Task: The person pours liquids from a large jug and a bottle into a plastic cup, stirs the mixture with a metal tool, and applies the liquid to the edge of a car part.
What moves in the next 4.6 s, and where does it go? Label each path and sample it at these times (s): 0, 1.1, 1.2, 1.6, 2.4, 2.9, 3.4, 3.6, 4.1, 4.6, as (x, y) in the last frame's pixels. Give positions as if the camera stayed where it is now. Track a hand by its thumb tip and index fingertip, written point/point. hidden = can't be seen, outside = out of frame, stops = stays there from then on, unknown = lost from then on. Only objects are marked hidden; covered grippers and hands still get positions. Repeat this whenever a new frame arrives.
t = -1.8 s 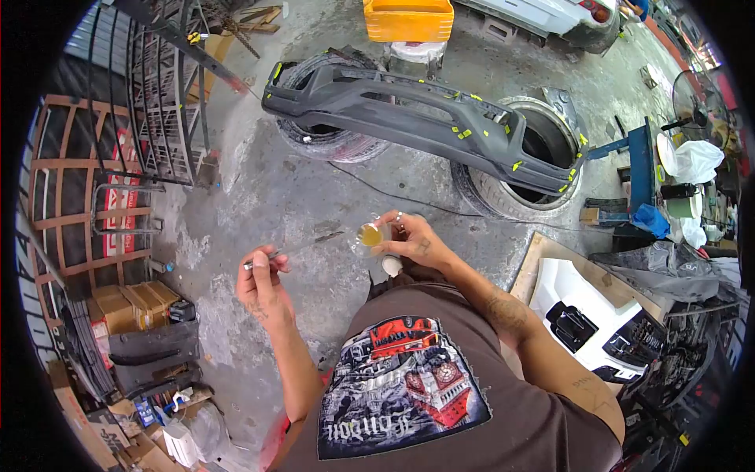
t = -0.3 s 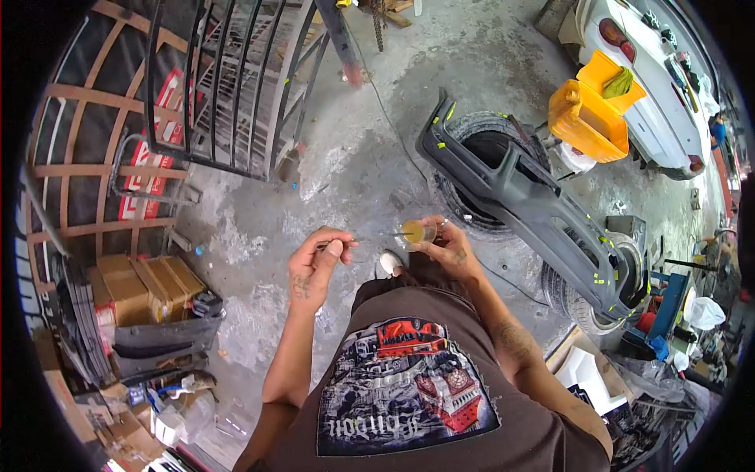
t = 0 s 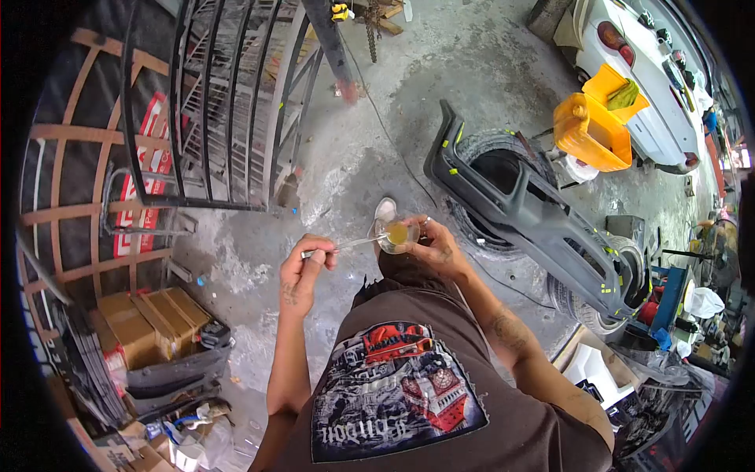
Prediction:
clear plastic cup: (395, 235) (353, 107) (353, 105) (355, 119) (354, 122) (359, 127) (369, 154) (370, 179) (361, 246) (348, 229)
thin flat metal tool: (346, 245) (318, 64) (323, 68) (331, 79) (336, 80) (352, 81) (380, 103) (390, 134) (406, 164) (414, 171)
left hand: (322, 249)/(330, 246) (300, 55)/(307, 60) (304, 57)/(311, 63) (313, 65)/(319, 72) (323, 65)/(328, 71) (340, 62)/(345, 70) (374, 83)/(376, 90) (387, 113)/(387, 120) (411, 153)/(410, 155) (422, 172)/(419, 169)
right hand: (399, 244)/(402, 223) (350, 106)/(359, 103) (351, 105)/(359, 103) (352, 119)/(359, 116) (352, 122)/(361, 118) (356, 128)/(365, 124) (364, 154)/(375, 152) (366, 178)/(377, 179) (354, 241)/(368, 244) (342, 224)/(354, 228)

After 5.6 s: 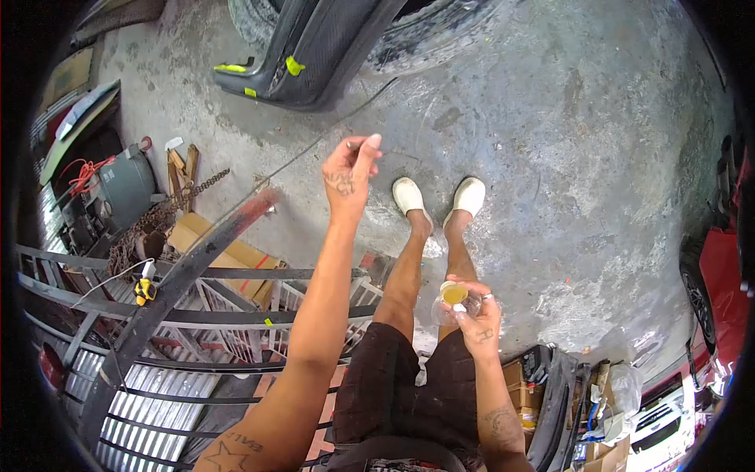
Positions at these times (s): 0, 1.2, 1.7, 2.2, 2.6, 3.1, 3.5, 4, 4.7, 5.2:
clear plastic cup: (457, 300) (596, 205) (636, 183) (648, 189) (650, 195) (635, 189) (636, 182) (616, 170) (618, 173) (615, 179)
thin flat metal tool: (359, 151) hidden hidden hidden hidden hidden outside outside outside outside
left hand: (375, 135)/(374, 143) (500, 13)/(470, 4) outside outside outside outside outside outside outside outside
right hand: (451, 306)/(462, 284) (588, 212)/(601, 188) (622, 187)/(636, 166) (643, 189)/(649, 172) (645, 193)/(650, 176) (623, 194)/(637, 173) (626, 185)/(638, 164) (612, 175)/(617, 153) (608, 180)/(619, 156) (609, 184)/(617, 161)

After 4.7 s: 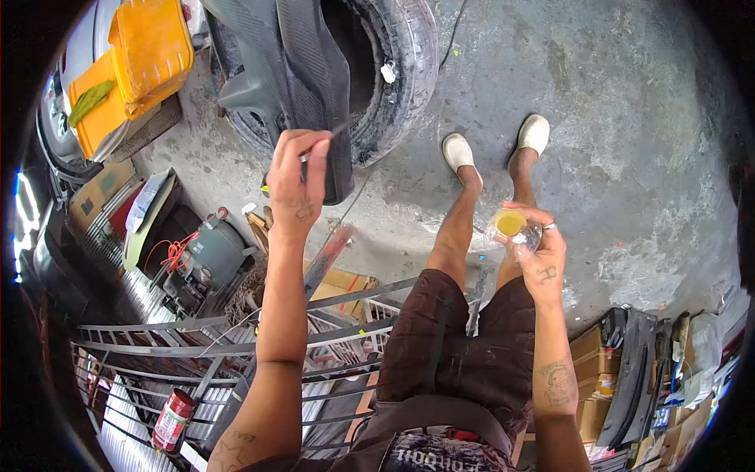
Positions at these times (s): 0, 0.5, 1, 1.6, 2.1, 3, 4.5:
clear plastic cup: (513, 229) (515, 231) (538, 231) (525, 225) stops
thin flat metal tool: (330, 137) (264, 163) (352, 137) (319, 119) (317, 115) (317, 115) (324, 113)
left hand: (324, 138)/(323, 131) (330, 136)/(322, 126) (354, 143)/(342, 134) (301, 138)/(312, 122) (300, 133)/(309, 118) (300, 133)/(311, 118) (309, 135)/(317, 120)
right hand: (501, 239)/(518, 211) (505, 240)/(521, 213) (525, 237)/(543, 212) (517, 231)/(530, 207) (513, 231)/(528, 205) (518, 231)/(530, 207) (522, 229)/(532, 206)

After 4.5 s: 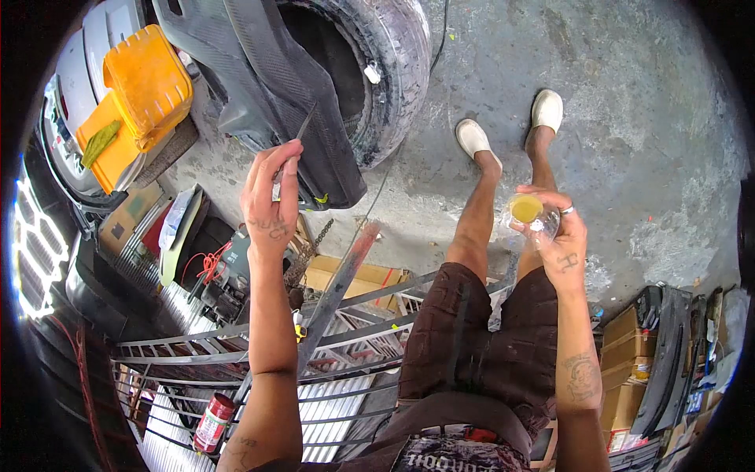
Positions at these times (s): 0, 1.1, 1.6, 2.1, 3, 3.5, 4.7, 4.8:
clear plastic cup: (528, 217) (531, 218) (527, 214) (526, 212) (578, 191) (525, 169) (299, 105) (297, 106)
thin flat metal tool: (300, 135) (317, 124) (346, 193) (417, 252) (458, 238) (349, 256) (176, 183) (176, 188)
left hand: (290, 158)/(294, 142) (317, 133)/(318, 117) (343, 194)/(347, 172) (389, 266)/(400, 252) (404, 247)/(433, 236) (317, 267)/(335, 253) (160, 203)/(169, 187) (160, 209)/(169, 192)
right hand: (522, 222)/(532, 196) (519, 226)/(533, 197) (524, 217)/(530, 191) (518, 221)/(531, 192) (578, 197)/(582, 161) (522, 186)/(520, 143) (299, 116)/(296, 82) (298, 120)/(292, 85)

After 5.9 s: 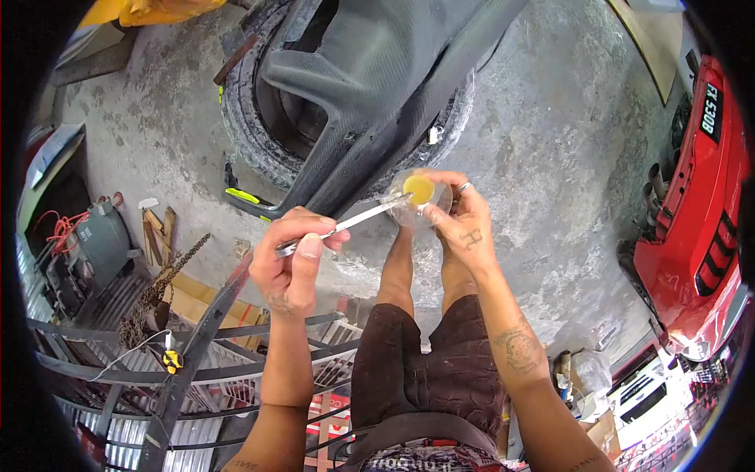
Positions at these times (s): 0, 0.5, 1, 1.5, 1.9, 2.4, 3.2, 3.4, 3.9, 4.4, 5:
clear plastic cup: (419, 196) (481, 177) (495, 219) (502, 223) (507, 204) (481, 144) (480, 118) (478, 118) (487, 125) (485, 129) (493, 152)
thin flat metal tool: (348, 223) (383, 94) (412, 44) (423, 63) (434, 82) (497, 141) (414, 98) (410, 96) (425, 91) (435, 107) (424, 20)
left hand: (311, 234)/(324, 221) (347, 104)/(353, 84) (424, 48)/(400, 51) (429, 89)/(415, 76) (456, 98)/(432, 88) (485, 139)/(493, 130) (367, 82)/(387, 80) (361, 78)/(382, 77) (371, 69)/(393, 67) (394, 87)/(408, 87) (407, 8)/(403, 3)
right hand: (425, 204)/(427, 177) (481, 185)/(490, 162) (491, 224)/(501, 207) (500, 229)/(509, 211) (505, 210)/(514, 191) (484, 155)/(491, 133) (478, 127)/(488, 108) (477, 129)/(489, 111) (485, 135)/(496, 117) (483, 142)/(495, 123) (493, 161)/(501, 140)

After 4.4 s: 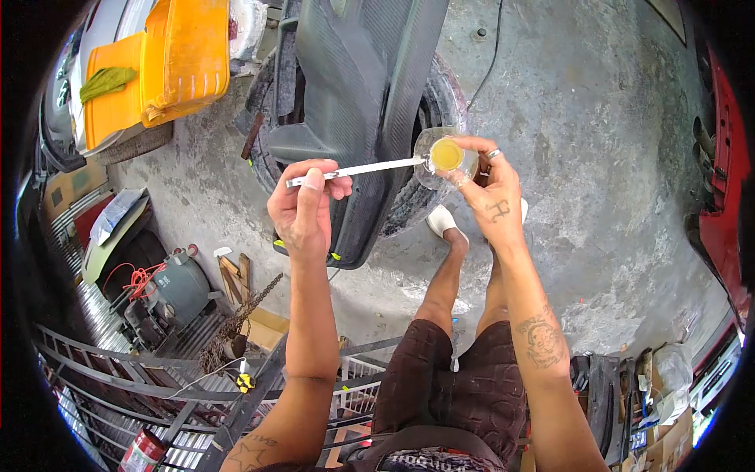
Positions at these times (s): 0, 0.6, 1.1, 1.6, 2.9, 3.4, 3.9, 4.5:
clear plastic cup: (446, 157) (469, 175) (514, 166) (506, 166) (512, 168) stops
thin flat metal tool: (356, 170) (313, 102) (337, 99) (338, 99) (353, 81) (357, 78) (358, 80) (372, 77)
left hand: (310, 171)/(327, 162) (290, 105)/(292, 97) (317, 101)/(321, 93) (324, 100)/(327, 94) (349, 69)/(340, 69) (349, 66)/(341, 65) (352, 69)/(344, 67) (365, 65)/(357, 66)
right hand: (446, 171)/(456, 146) (471, 183)/(475, 159) (512, 175)/(517, 155) (502, 175)/(510, 153) (508, 176)/(516, 155) stops

